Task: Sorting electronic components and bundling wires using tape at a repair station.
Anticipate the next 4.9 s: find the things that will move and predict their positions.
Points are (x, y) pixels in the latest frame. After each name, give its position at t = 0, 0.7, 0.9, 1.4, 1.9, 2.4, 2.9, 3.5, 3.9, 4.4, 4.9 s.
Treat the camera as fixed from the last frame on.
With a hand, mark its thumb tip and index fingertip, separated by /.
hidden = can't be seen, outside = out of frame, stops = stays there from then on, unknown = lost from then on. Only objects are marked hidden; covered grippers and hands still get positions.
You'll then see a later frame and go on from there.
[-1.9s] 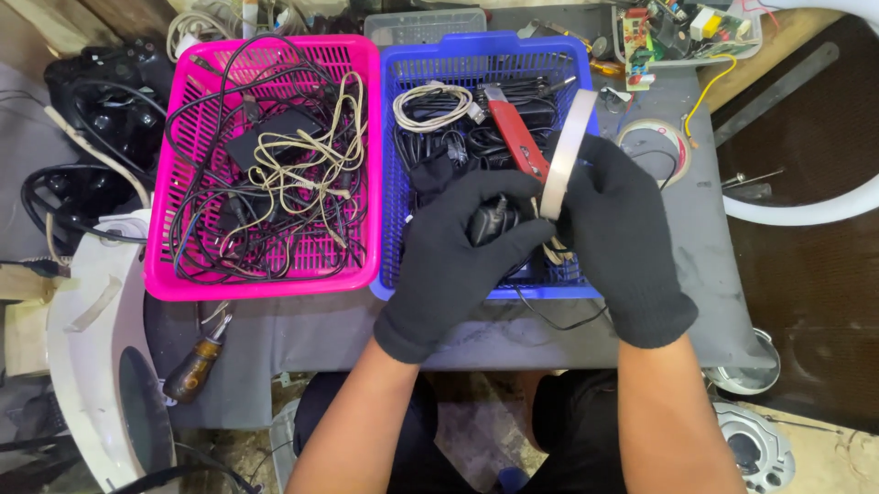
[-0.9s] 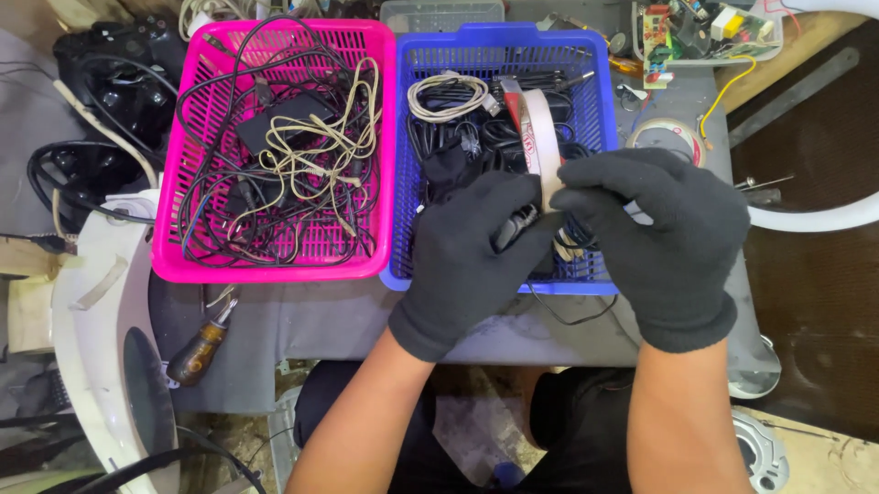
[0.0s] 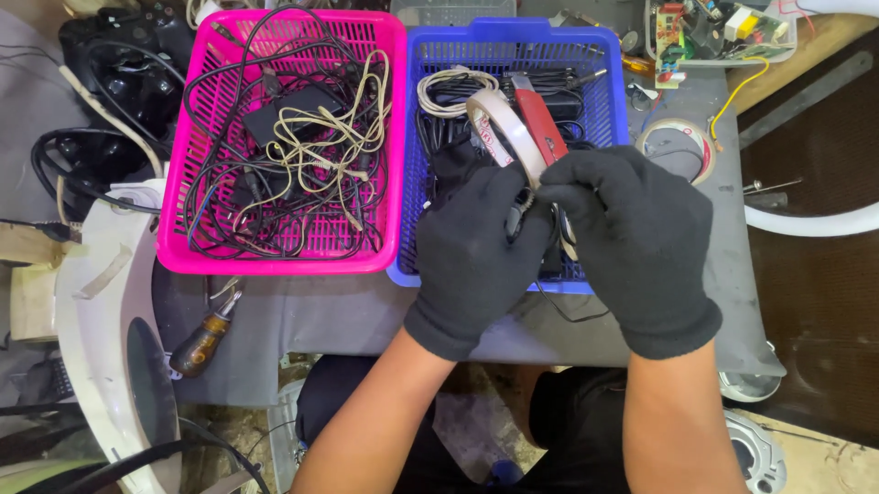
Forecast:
clear tape roll: (505, 137) (514, 137) (504, 140) (509, 147) (499, 140) (566, 113) (545, 123) stops
black power adapter with cable: (516, 218) (522, 218) (501, 210) (485, 200) (489, 205) (477, 207) (457, 196) (464, 193) (483, 184) (482, 196) (443, 200)
left hand: (533, 203)/(527, 193) (541, 202)/(541, 180) (521, 197)/(514, 177) (521, 187)/(519, 174) (508, 174)/(509, 148) (490, 168)/(489, 140) (464, 169)/(465, 134) (409, 183)/(439, 118) (469, 205)/(466, 125) (435, 176)/(479, 153) (391, 152)/(450, 189)
right hand: (554, 180)/(558, 175) (560, 176)/(556, 168) (543, 180)/(543, 178) (570, 174)/(562, 165) (537, 197)/(530, 156) (564, 153)/(569, 154) (550, 151)/(550, 127) (496, 198)/(481, 185) (530, 182)/(508, 150) (493, 243)/(483, 240) (536, 154)/(521, 152)

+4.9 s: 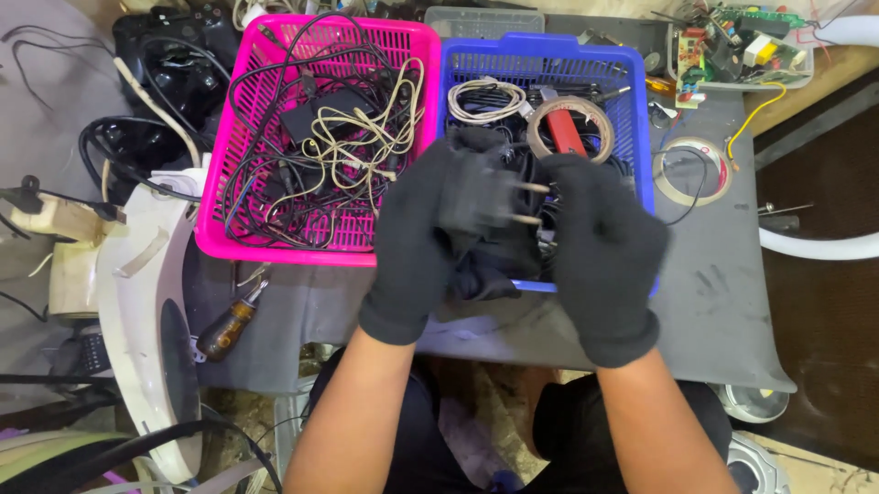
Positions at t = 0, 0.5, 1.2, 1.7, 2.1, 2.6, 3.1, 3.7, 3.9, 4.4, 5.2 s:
black power adapter with cable: (479, 198) (451, 184) (491, 225) (487, 215) (488, 217) (487, 239) (481, 241) (489, 234) (488, 227) (497, 247) (476, 248)
left hand: (437, 149)/(489, 187) (413, 154)/(441, 128) (464, 195)/(491, 126) (487, 196)/(501, 131) (482, 178)/(469, 111) (477, 174)/(482, 198) (451, 163)/(472, 183) (427, 143)/(451, 121) (478, 154)/(489, 136) (512, 189)/(540, 169) (425, 148)/(456, 148)
right hand: (570, 159)/(555, 156) (642, 225)/(616, 244) (561, 206)/(525, 171) (548, 229)/(524, 172) (564, 206)/(572, 123) (520, 221)/(496, 195) (522, 236)/(507, 244) (489, 288)/(477, 286) (510, 296)/(467, 272) (578, 173)/(568, 148) (500, 199)/(487, 178)

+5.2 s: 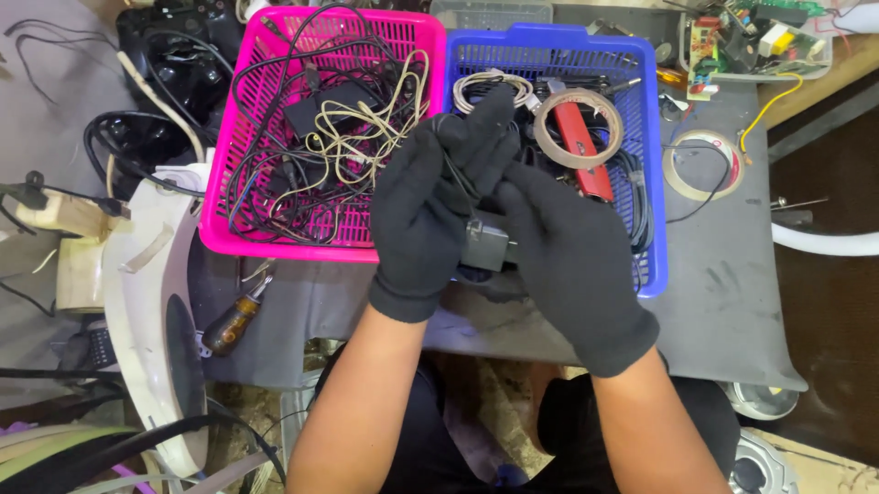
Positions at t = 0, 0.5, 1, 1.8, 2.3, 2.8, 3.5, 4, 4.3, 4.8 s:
black power adapter with cable: (483, 244) (477, 239) (476, 235) (477, 233) (512, 251) (494, 245) (477, 235) (478, 234) (495, 243) (487, 245)
left hand: (431, 142)/(464, 142) (439, 135)/(463, 150) (444, 149)/(484, 121) (453, 124)/(482, 101) (491, 200)/(513, 245) (478, 155)/(508, 239) (419, 139)/(483, 134) (402, 163)/(511, 134) (464, 212)/(506, 233) (385, 170)/(513, 217)
right hand: (508, 194)/(495, 173) (497, 225)/(498, 230) (493, 220)/(492, 224) (503, 257)/(490, 235) (551, 225)/(536, 229) (552, 176)/(543, 170) (493, 240)/(499, 234) (533, 233)/(531, 225) (550, 202)/(541, 200) (533, 184)/(513, 181)

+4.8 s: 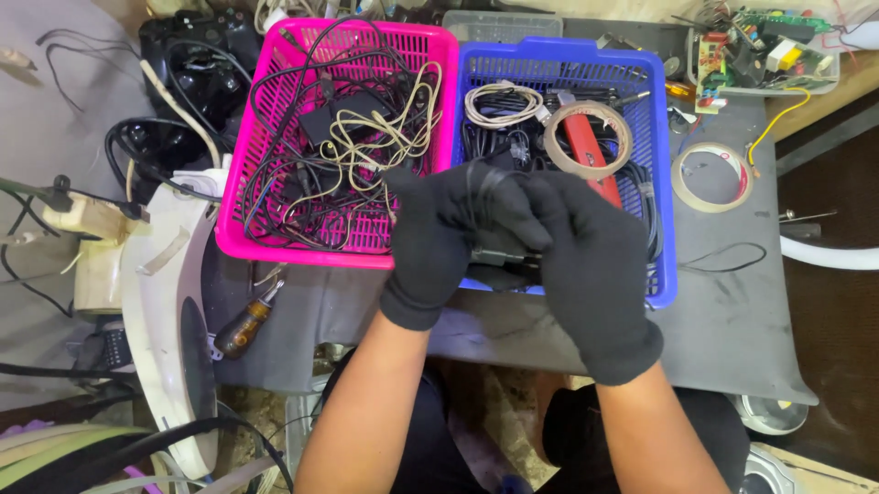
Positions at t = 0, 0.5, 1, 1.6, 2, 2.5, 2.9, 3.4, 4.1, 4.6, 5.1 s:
black power adapter with cable: (494, 248) (492, 233) (494, 224) (481, 234) (465, 226) (491, 242) (513, 257) (487, 253) (490, 251) (486, 251) (498, 248)
left hand: (398, 174)/(521, 221) (449, 179)/(507, 172) (480, 152)/(509, 156) (431, 145)/(479, 145) (417, 132)/(459, 123) (476, 176)/(516, 169) (533, 206)/(508, 218) (490, 164)/(498, 166) (522, 196)/(511, 231) (470, 182)/(491, 194) (492, 220)/(503, 197)
right hand: (541, 190)/(521, 187) (531, 192)/(515, 216) (468, 229)/(484, 232) (482, 223)/(488, 223) (468, 230)/(469, 208) (520, 253)/(514, 231) (541, 296)/(541, 309) (635, 290)/(626, 321) (686, 57)/(640, 93) (491, 197)/(467, 158) (567, 181)/(534, 146)

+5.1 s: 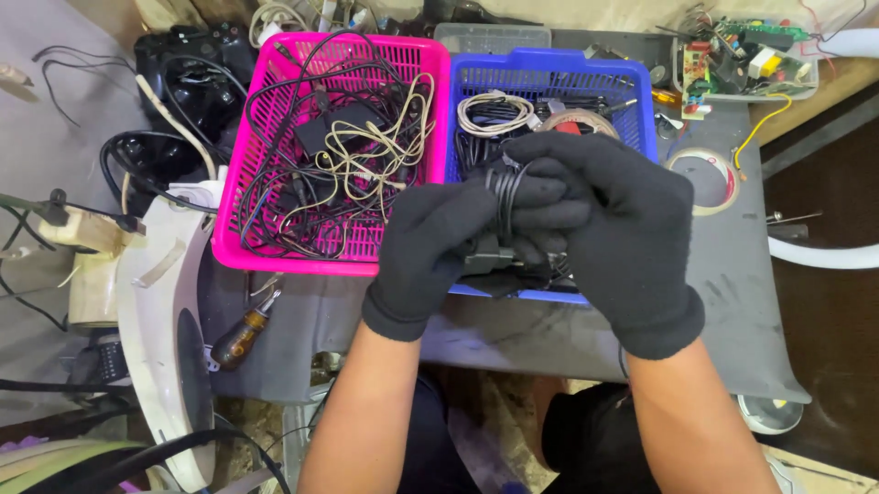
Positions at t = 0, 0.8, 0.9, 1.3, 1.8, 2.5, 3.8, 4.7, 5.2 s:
black power adapter with cable: (489, 251) (509, 246) (507, 238) (492, 257) (516, 246) (485, 251) (495, 262) (464, 241) (509, 254)
left hand: (483, 224)/(493, 201) (545, 140)/(576, 119) (514, 130)/(550, 115) (464, 125)/(468, 83) (532, 193)/(555, 176) (473, 171)/(516, 221) (536, 226)/(510, 262) (394, 167)/(485, 95) (490, 230)/(489, 232)
right hand: (555, 184)/(522, 151) (555, 176)/(534, 175) (548, 179)/(520, 173) (504, 214)/(497, 211) (597, 174)/(576, 215) (531, 151)/(515, 188) (597, 155)/(591, 144) (500, 216)/(488, 176) (554, 192)/(552, 184)

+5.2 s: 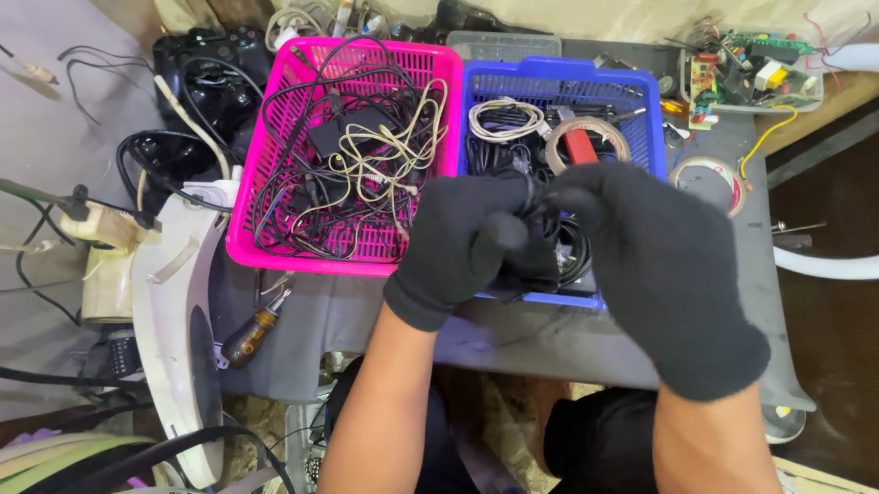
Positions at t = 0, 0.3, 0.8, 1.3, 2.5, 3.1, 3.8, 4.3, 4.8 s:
black power adapter with cable: (525, 257) (489, 254) (482, 238) (531, 261) (508, 263) (556, 242) (521, 243) (509, 263) (478, 254)
left hand: (513, 231)/(505, 235) (506, 181)/(538, 232) (418, 162)/(492, 96) (553, 215)/(508, 238) (476, 123)/(492, 172) (530, 181)/(519, 201) (476, 132)/(509, 155) (492, 144)/(512, 149) (454, 132)/(487, 146)
right hand: (568, 197)/(566, 190) (595, 149)/(581, 152) (499, 208)/(494, 186) (568, 182)/(559, 185) (518, 208)/(511, 201) (588, 155)/(574, 168) (489, 235)/(480, 227) (526, 199)/(564, 169) (600, 180)/(566, 188)

